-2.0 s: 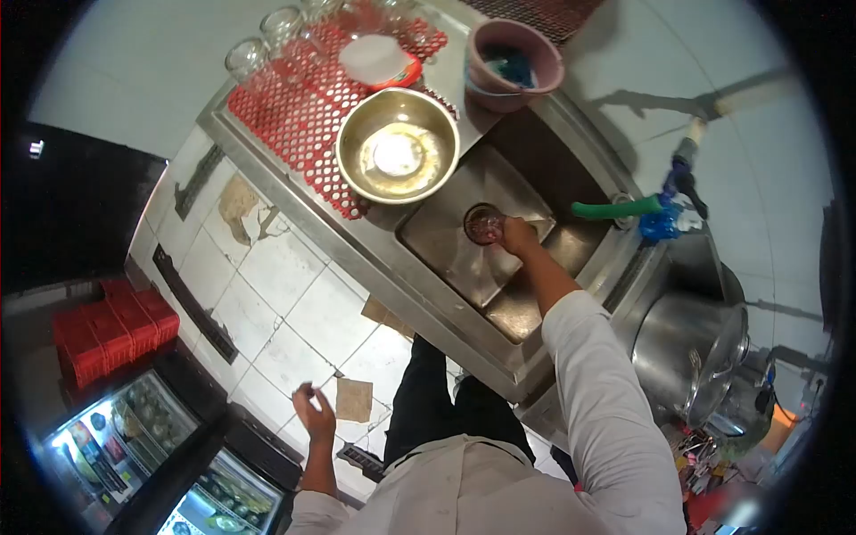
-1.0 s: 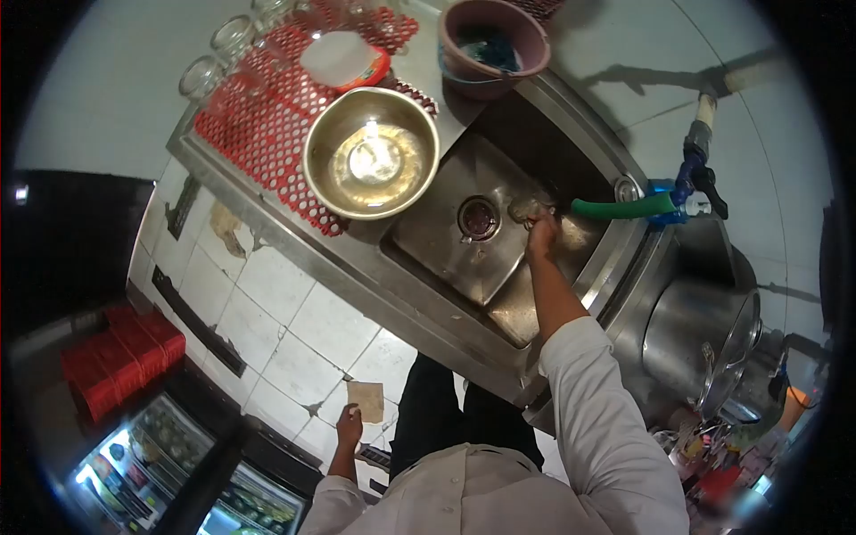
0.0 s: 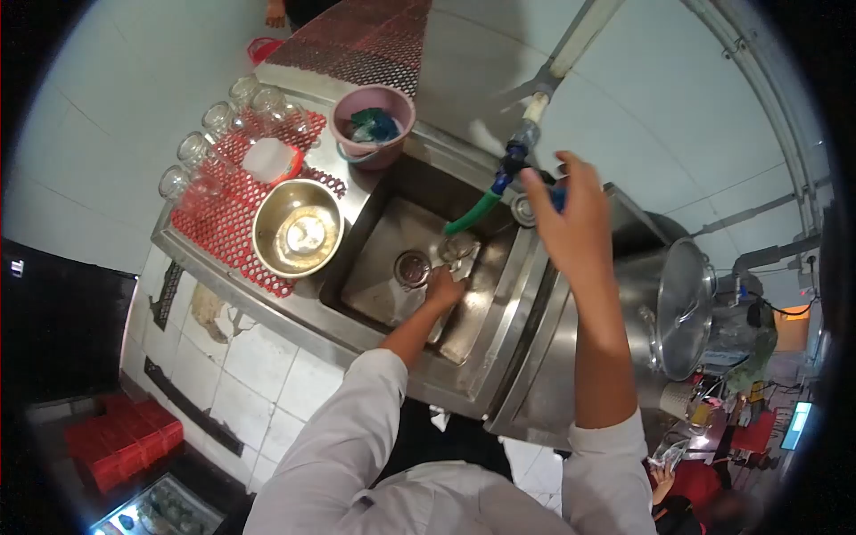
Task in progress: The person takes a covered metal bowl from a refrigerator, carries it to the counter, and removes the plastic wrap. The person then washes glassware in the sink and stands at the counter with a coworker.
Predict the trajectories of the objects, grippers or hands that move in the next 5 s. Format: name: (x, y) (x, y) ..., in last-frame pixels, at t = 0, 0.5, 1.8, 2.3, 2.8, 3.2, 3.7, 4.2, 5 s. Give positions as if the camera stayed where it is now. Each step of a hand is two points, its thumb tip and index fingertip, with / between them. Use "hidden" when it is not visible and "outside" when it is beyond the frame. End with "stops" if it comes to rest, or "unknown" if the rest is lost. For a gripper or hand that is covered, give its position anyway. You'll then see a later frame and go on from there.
clear glass mug: (459, 254) (441, 253) (426, 252) (419, 302) (449, 285) (453, 251) (455, 252) (420, 362) (562, 431)
left hand: (467, 276)/(451, 270) (439, 255)/(445, 264) (421, 264)/(431, 279) (441, 280)/(435, 282) (452, 260)/(433, 262) (452, 250)/(453, 260) (450, 252)/(440, 260) (424, 328)/(417, 335) (572, 427)/(566, 413)
right hand: (554, 170)/(565, 168) (518, 168)/(535, 189) (521, 173)/(522, 153) (578, 260)/(593, 243) (546, 483)/(546, 486) (467, 534)/outside (499, 509)/(495, 512) (525, 480)/(518, 484) (507, 521)/(507, 521)

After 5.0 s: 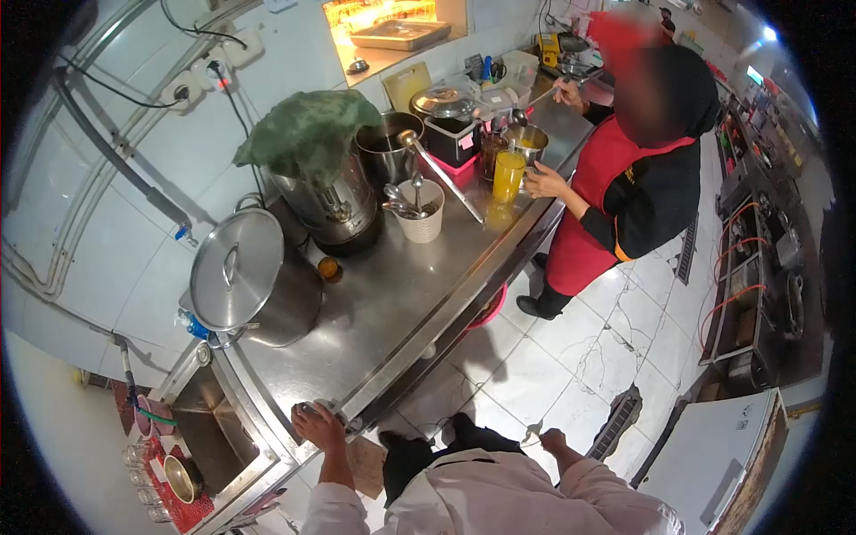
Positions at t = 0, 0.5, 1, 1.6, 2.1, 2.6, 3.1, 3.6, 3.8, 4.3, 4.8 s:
right hand: (537, 439)/(540, 437) (477, 418)/(481, 418) (496, 418)/(502, 418) (462, 232)/(479, 207) (469, 231)/(482, 206) (478, 231)/(490, 205) (468, 233)/(489, 190) (468, 236)/(488, 195) unknown

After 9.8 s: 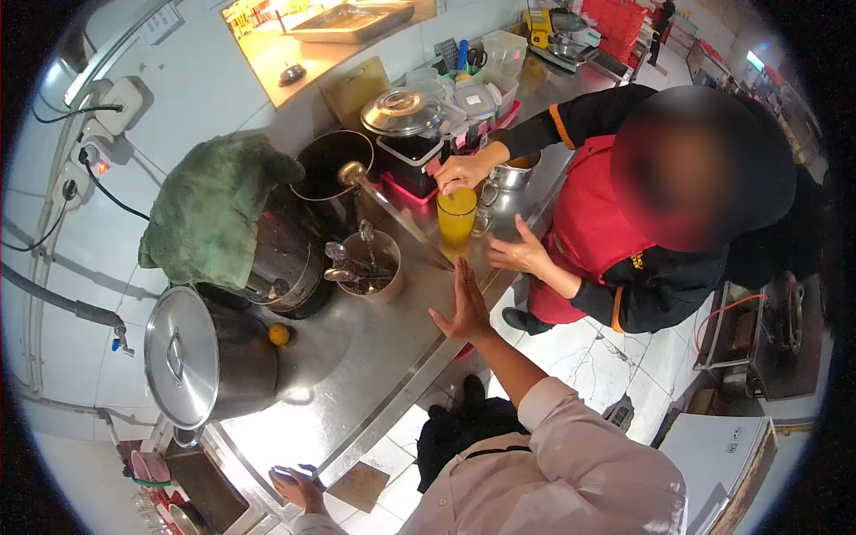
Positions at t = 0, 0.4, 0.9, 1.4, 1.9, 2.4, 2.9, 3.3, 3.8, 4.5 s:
right hand: (435, 310)/(461, 261) (435, 309)/(461, 261) (434, 310)/(458, 260) (438, 361)/(444, 359) (434, 325)/(468, 270) (429, 312)/(443, 317) (425, 314)/(443, 321) (426, 313)/(443, 320) (429, 315)/(445, 322) (449, 307)/(444, 288)

